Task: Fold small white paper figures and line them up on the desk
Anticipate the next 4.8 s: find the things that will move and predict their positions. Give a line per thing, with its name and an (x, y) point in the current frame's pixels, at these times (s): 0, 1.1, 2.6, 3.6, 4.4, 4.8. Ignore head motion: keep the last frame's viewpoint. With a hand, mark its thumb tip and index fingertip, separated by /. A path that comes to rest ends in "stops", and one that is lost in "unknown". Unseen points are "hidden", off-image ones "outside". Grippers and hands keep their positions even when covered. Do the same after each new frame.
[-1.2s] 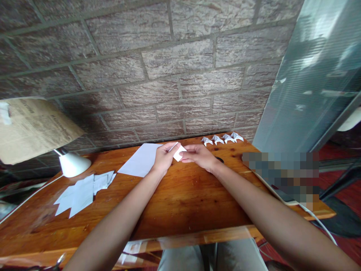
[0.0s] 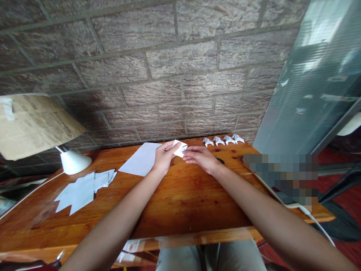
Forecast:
right hand: (183, 153)/(183, 151) (184, 145)/(183, 149) (182, 149)/(183, 155) (181, 152)/(183, 156) (183, 148)/(184, 155) (187, 145)/(190, 153)

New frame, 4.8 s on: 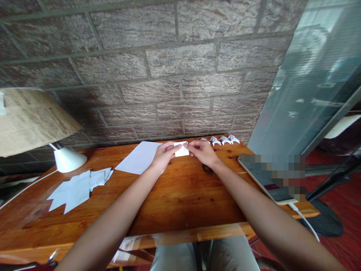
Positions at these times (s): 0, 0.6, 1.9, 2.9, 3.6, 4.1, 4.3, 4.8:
left hand: (182, 146)/(181, 144) (182, 149)/(180, 143) (184, 148)/(182, 151) (182, 146)/(184, 144) (182, 147)/(183, 143) (178, 145)/(178, 140) (178, 145)/(178, 140) (181, 146)/(182, 140)
right hand: (184, 144)/(187, 152) (184, 148)/(183, 151) (181, 152)/(181, 153) (186, 145)/(185, 144) (185, 144)/(183, 142) (181, 155)/(181, 147) (181, 153)/(181, 148) (184, 144)/(184, 147)

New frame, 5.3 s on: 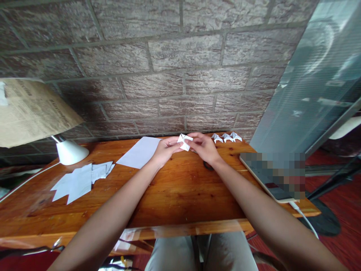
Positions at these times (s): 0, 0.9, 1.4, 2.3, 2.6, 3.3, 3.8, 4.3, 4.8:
left hand: (184, 144)/(186, 138) (183, 142)/(182, 135) (180, 143)/(183, 137) (179, 140)/(181, 138) (179, 139)/(182, 138) (173, 132)/(179, 139) (181, 141)/(181, 137) (182, 141)/(182, 136) (184, 142)/(184, 137)
right hand: (185, 142)/(187, 137) (185, 139)/(185, 144) (184, 145)/(184, 145) (182, 145)/(182, 147) (182, 146)/(182, 148) (182, 145)/(183, 147) (186, 137)/(183, 143) stops

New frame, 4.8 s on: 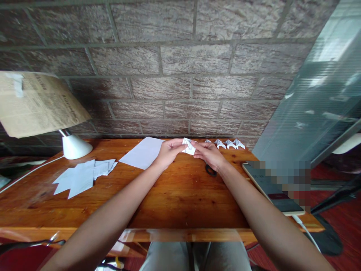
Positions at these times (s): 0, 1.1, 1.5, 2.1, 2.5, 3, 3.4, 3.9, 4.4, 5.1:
right hand: (191, 142)/(189, 146) (187, 150)/(187, 151) (187, 151)/(186, 151) (186, 151)/(185, 152) (185, 152)/(185, 153) (190, 146)/(188, 151) (189, 146)/(188, 153) (191, 143)/(188, 150) (189, 145)/(188, 151) (188, 146)/(188, 152)

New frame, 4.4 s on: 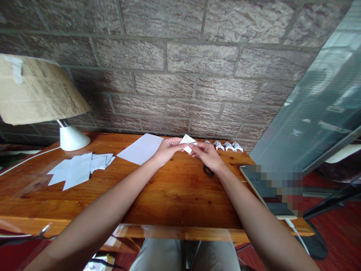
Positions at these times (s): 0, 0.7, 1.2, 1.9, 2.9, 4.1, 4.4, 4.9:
small white folded paper figure: (188, 143) (187, 144) (189, 142) (190, 141) (189, 152) stops
left hand: (188, 146)/(190, 142) (190, 146)/(189, 143) (190, 147)/(190, 144) (188, 148)/(189, 142) (191, 148)/(191, 148) (191, 151)/(192, 150) (190, 156)/(191, 151) (189, 153)/(188, 144)

